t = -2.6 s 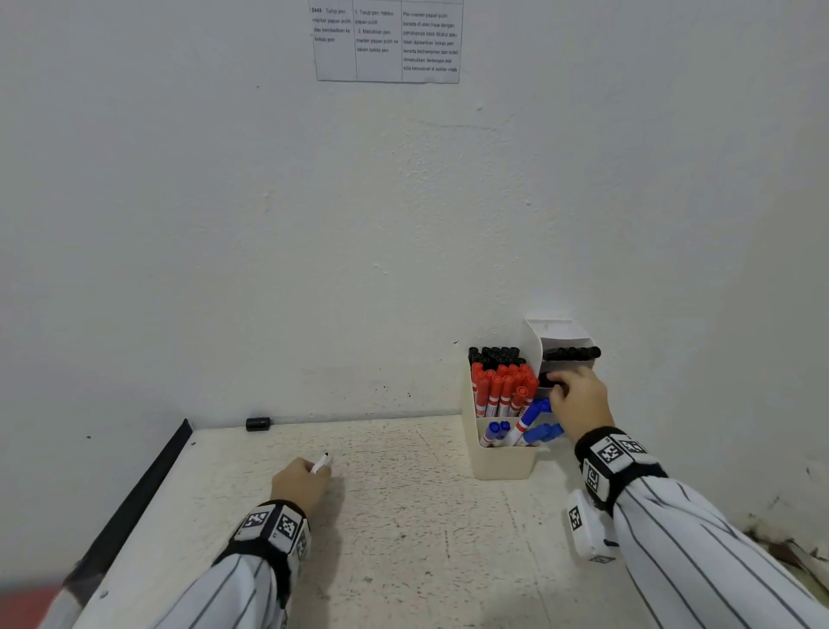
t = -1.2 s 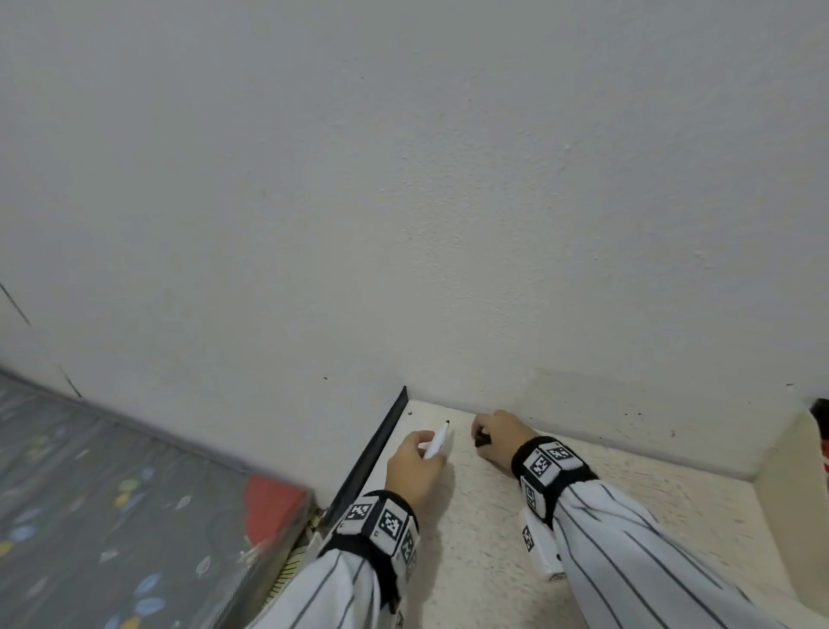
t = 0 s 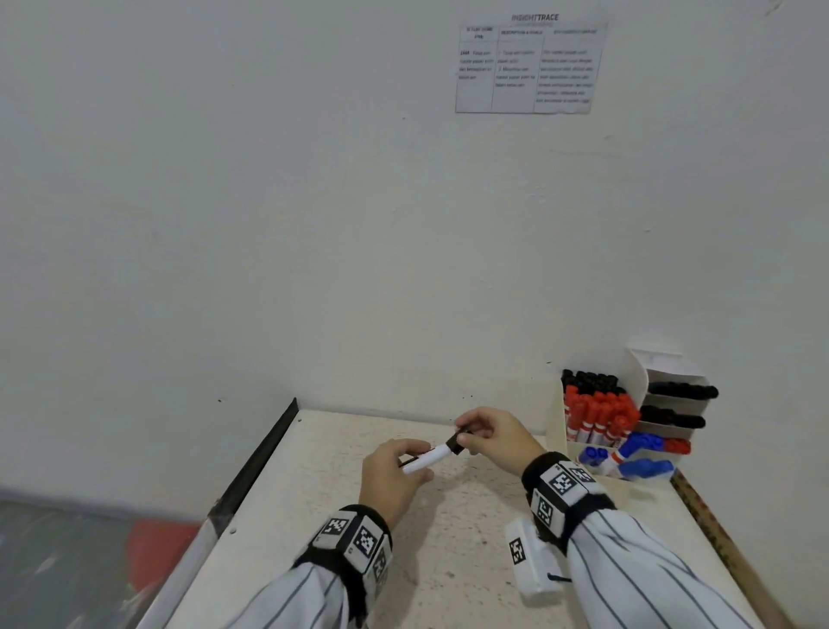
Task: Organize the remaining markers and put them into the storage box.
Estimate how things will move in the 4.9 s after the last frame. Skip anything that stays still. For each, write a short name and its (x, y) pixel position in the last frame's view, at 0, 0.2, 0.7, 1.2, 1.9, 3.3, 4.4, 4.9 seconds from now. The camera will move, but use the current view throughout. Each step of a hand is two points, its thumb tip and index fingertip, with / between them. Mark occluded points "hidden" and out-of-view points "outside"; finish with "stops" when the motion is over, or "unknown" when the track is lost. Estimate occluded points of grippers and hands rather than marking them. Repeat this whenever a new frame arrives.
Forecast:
white whiteboard marker with black tip: (429, 458) (432, 458) (439, 469) (449, 471) (465, 474) (651, 435) (675, 410) (681, 408)
black marker cap: (457, 442) (462, 439) (468, 454) (465, 459) (487, 465) (694, 401) (683, 410) (686, 409)
left hand: (431, 471)/(431, 446) (437, 471)/(436, 450) (437, 462)/(443, 470) (446, 466)/(455, 474) (479, 462)/(476, 480) (585, 434)/(598, 434) (599, 453)/(607, 441) (587, 453)/(593, 434)
right hand: (457, 437)/(454, 426) (466, 434)/(459, 424) (476, 451)/(460, 435) (464, 438)/(460, 444) (488, 426)/(498, 464) (659, 400)/(672, 396) (695, 420)/(689, 418) (628, 464)/(612, 429)

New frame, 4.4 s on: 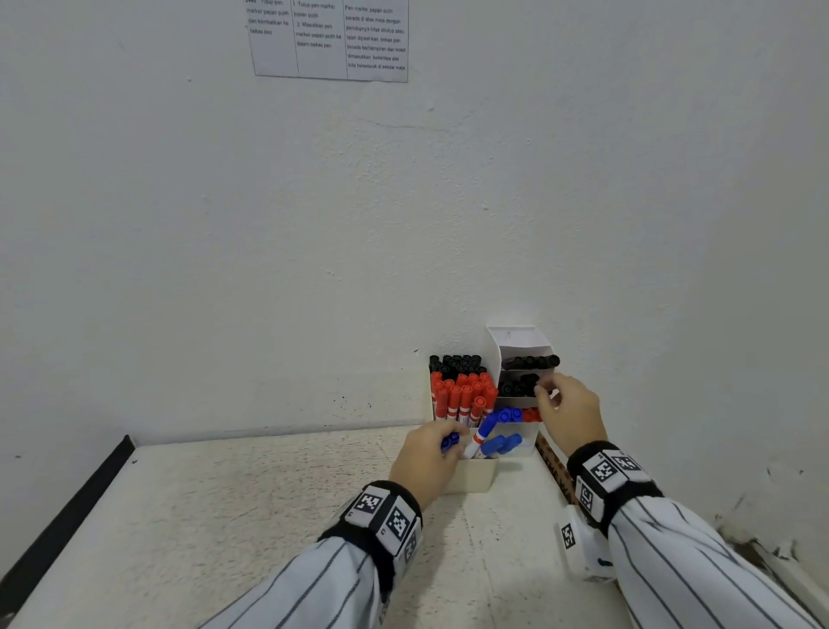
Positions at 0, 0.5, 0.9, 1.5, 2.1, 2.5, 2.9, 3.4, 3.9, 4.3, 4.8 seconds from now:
white whiteboard marker with black tip: (525, 383) (527, 381) (535, 389) (548, 386) (560, 378) (536, 347) (515, 348) (558, 346) (533, 374) (495, 353) (451, 331)
black marker cap: (531, 381) (531, 381) (544, 390) (577, 381) (593, 373) (572, 337) (532, 341) (606, 326) (557, 374) (525, 338) (471, 301)
left hand: (458, 439)/(466, 424) (449, 440)/(454, 419) (450, 453)/(455, 437) (449, 448)/(452, 435) (446, 445)/(451, 435) (445, 446)/(451, 436) (444, 446)/(450, 434) (443, 447)/(451, 434) (445, 446)/(449, 432) (444, 449)/(447, 433) (445, 457)/(438, 420)
right hand: (543, 389)/(538, 388) (486, 444)/(470, 412) (530, 401)/(541, 387) (559, 377)/(560, 369) (577, 372)/(574, 362) (558, 334)/(559, 333) (521, 343)/(522, 331) (597, 321)/(605, 309) (546, 373)/(548, 363) (509, 339)/(509, 331) (464, 303)/(459, 298)

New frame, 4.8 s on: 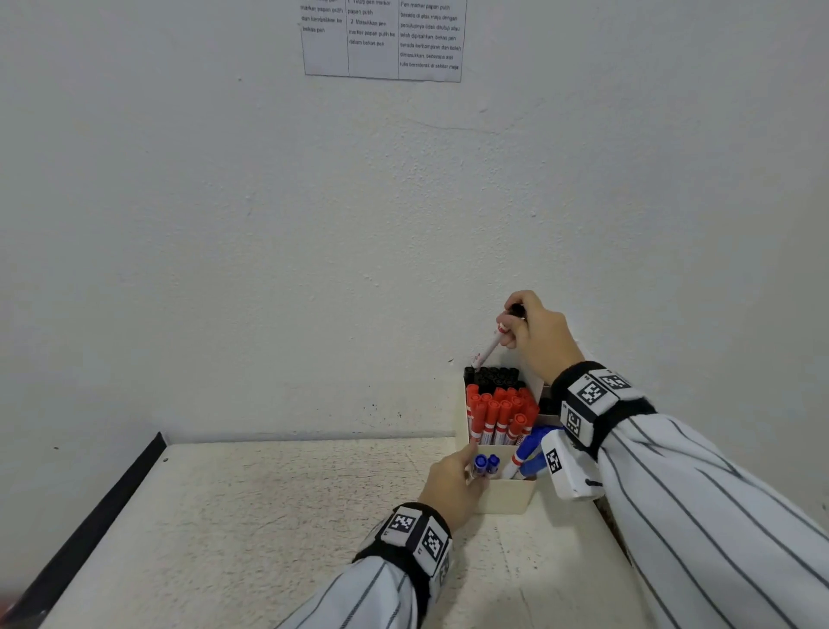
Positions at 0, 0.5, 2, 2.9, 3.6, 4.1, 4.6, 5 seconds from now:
white whiteboard marker with black tip: (494, 344) (477, 372) (472, 376) (472, 379) (472, 379) (473, 381) (473, 382) hidden
black marker cap: (517, 313) (483, 350) (476, 358) (473, 371) (472, 373) (473, 375) stops
left hand: (480, 474)/(473, 435) (473, 471)/(477, 430) (486, 474)/(475, 429) (489, 475)/(462, 417) stops
right hand: (508, 314)/(503, 309) (485, 351)/(474, 340) (469, 354)/(478, 352) (466, 357)/(473, 358) (473, 362)/(472, 363) (471, 358)/(476, 361) (473, 362)/(477, 365) (471, 363)/(476, 368)

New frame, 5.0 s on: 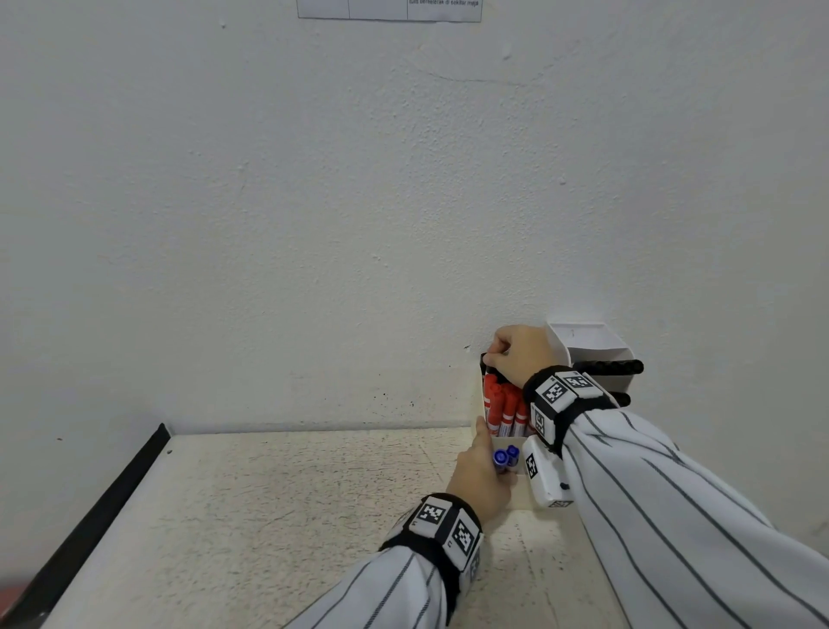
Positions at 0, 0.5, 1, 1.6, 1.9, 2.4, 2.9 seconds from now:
left hand: (509, 473)/(479, 409) (510, 470)/(482, 408) (530, 482)/(503, 426) (525, 461)/(520, 438) (534, 465)/(521, 425) (521, 481)/(505, 422) (523, 472)/(510, 429)
right hand: (491, 351)/(495, 355) (491, 364)/(493, 369) (503, 361)/(485, 359) (567, 467)/(558, 432) (557, 477)/(548, 448) (561, 424)/(556, 404) (573, 421)/(557, 429)

